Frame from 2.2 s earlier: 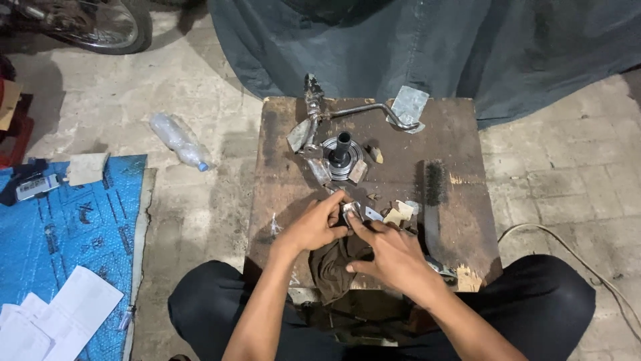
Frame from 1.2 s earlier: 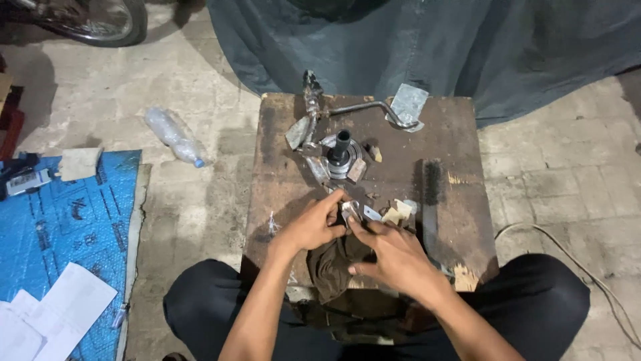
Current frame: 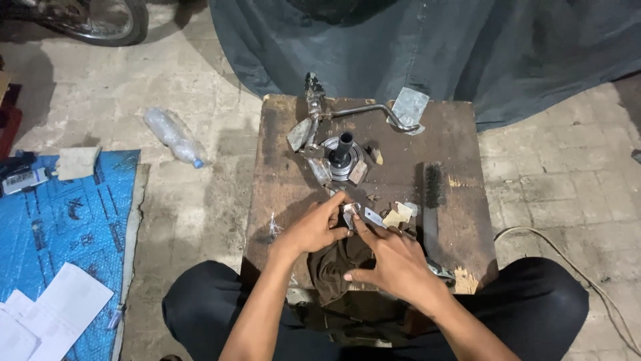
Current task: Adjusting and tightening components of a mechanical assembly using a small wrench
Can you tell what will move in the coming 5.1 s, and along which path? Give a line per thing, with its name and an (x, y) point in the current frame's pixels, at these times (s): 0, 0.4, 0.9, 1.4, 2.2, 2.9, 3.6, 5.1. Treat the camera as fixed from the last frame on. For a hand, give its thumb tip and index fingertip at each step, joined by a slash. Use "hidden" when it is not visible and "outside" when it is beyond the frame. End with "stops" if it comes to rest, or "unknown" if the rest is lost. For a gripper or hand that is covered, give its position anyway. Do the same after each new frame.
right hand: (352, 280)/(361, 215) (352, 278)/(363, 218) (352, 264)/(357, 222) (348, 265)/(355, 213) (342, 261)/(354, 206) (344, 262)/(359, 222) (345, 260)/(359, 223) (357, 219)/(358, 211)

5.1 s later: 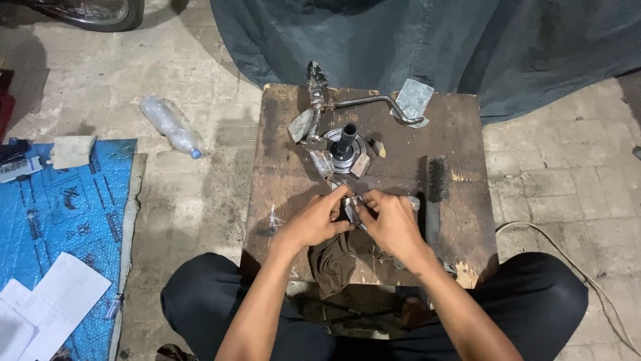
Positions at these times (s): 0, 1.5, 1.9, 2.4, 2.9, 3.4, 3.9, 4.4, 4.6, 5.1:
small scrap of sandpaper: (360, 201) (359, 201) (362, 204) (359, 201) (361, 202) (371, 199) (371, 204) (372, 204) (372, 208) (367, 211)
right hand: (360, 213)/(361, 204) (362, 206)/(367, 206) (362, 215)/(364, 207) (362, 209)/(365, 207) (363, 212)/(365, 208) (371, 205)/(375, 197) (371, 207)/(371, 202) (372, 208)/(373, 201) (370, 215)/(374, 204) (367, 219)/(371, 211)

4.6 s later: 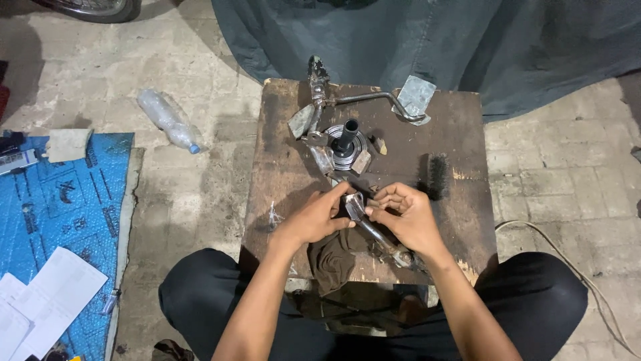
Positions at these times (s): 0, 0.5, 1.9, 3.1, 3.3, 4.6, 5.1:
left hand: (348, 224)/(352, 197) (350, 226)/(351, 195) (347, 225)/(352, 195) (348, 227)/(353, 184) (349, 224)/(357, 184) (348, 226)/(354, 186) (351, 225)/(357, 190)
right hand: (370, 211)/(374, 200) (367, 216)/(371, 208) (369, 218)/(363, 212) (372, 210)/(371, 212) stops

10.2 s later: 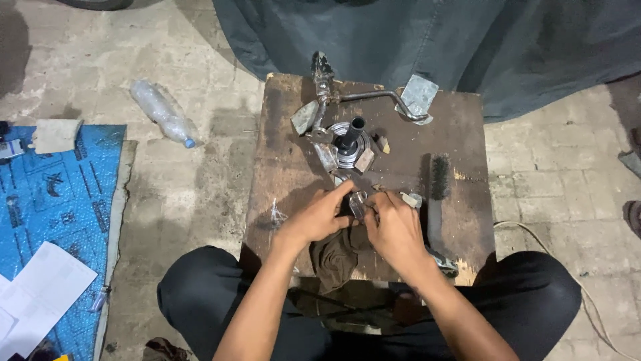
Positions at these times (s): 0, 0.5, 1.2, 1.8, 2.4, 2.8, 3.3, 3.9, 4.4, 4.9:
right hand: (372, 211)/(370, 208) (368, 208)/(368, 207) (367, 211)/(363, 210) (361, 209)/(365, 208) (364, 211)/(366, 211) (366, 212)/(366, 210) (366, 214)/(370, 216) (368, 213)/(369, 216) (362, 208)/(364, 210) (360, 206)/(360, 206)

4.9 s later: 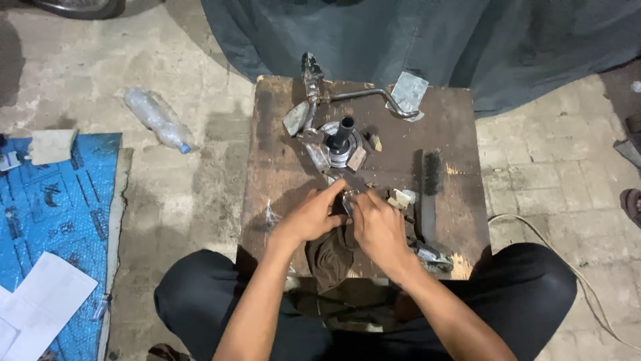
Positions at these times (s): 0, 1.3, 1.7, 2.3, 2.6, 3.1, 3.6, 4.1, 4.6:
left hand: (339, 221)/(343, 179) (345, 222)/(345, 198) (344, 222)/(348, 196) (342, 220)/(347, 179) (343, 223)/(346, 196) (342, 221)/(346, 192) stops
right hand: (356, 205)/(357, 205) (364, 217)/(367, 220) (365, 214)/(363, 217) (360, 206)/(361, 209) (358, 205)/(358, 207) (361, 206)/(357, 207) (364, 214)/(360, 215) (363, 214)/(358, 214) (360, 207)/(356, 208)

